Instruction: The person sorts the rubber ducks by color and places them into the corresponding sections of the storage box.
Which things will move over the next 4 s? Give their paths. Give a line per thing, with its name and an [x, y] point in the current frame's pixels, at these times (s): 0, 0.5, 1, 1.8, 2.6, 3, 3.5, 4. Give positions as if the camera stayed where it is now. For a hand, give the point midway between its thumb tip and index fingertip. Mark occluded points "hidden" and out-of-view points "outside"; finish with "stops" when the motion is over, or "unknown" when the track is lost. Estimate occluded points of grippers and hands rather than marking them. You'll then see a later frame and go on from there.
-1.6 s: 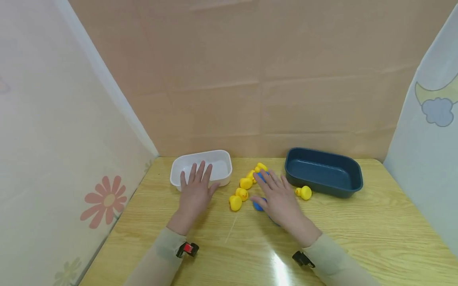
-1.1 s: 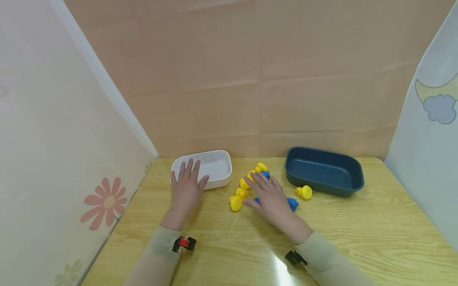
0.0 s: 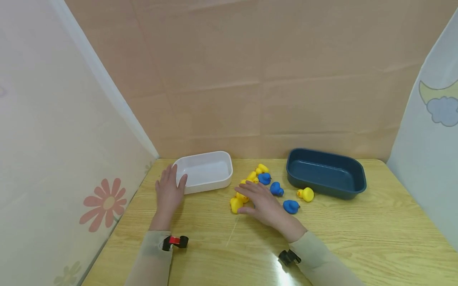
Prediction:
white plastic box: [203, 172] [203, 172] [202, 172] [205, 170] [214, 169] stops
yellow rubber duck: [235, 205] [235, 205] [235, 205] [235, 205] [235, 205] [237, 209] [236, 207] [236, 182]
left hand: [182, 172] [176, 174] [173, 176] [178, 172] [188, 168] stops
right hand: [239, 201] [238, 204] [239, 204] [239, 207] [242, 209] [244, 211] [243, 209] [241, 182]

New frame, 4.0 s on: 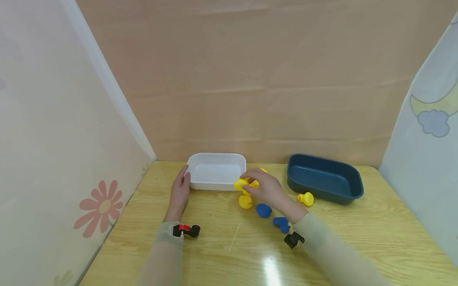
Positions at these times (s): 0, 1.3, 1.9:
yellow rubber duck: [241, 185] [231, 170] [230, 167]
right hand: [245, 185] [234, 170] [241, 166]

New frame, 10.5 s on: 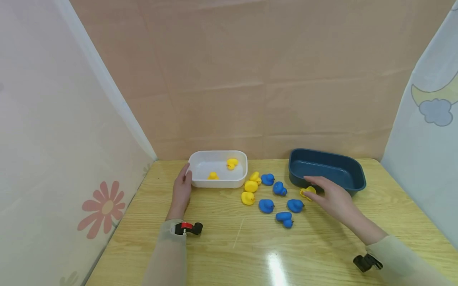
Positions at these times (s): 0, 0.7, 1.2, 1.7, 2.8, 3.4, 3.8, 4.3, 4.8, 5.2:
yellow rubber duck: [308, 192] [308, 194] [308, 196] [308, 198] [307, 193] [281, 178] [263, 172] [248, 167] [238, 166] [236, 167]
right hand: [310, 188] [313, 197] [313, 200] [313, 201] [311, 197] [287, 182] [268, 174] [252, 170] [243, 168] [241, 169]

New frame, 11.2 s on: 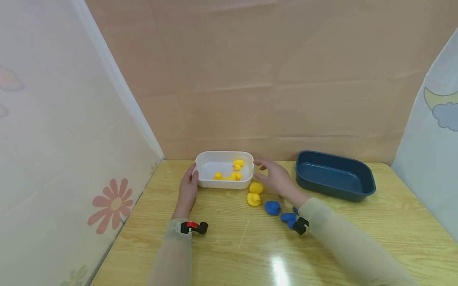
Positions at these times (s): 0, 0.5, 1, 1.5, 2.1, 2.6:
yellow rubber duck: [256, 188] [256, 188] [256, 188] [256, 188] [258, 186] [259, 173]
right hand: [258, 170] [261, 177] [260, 182] [260, 187] [263, 185] [264, 174]

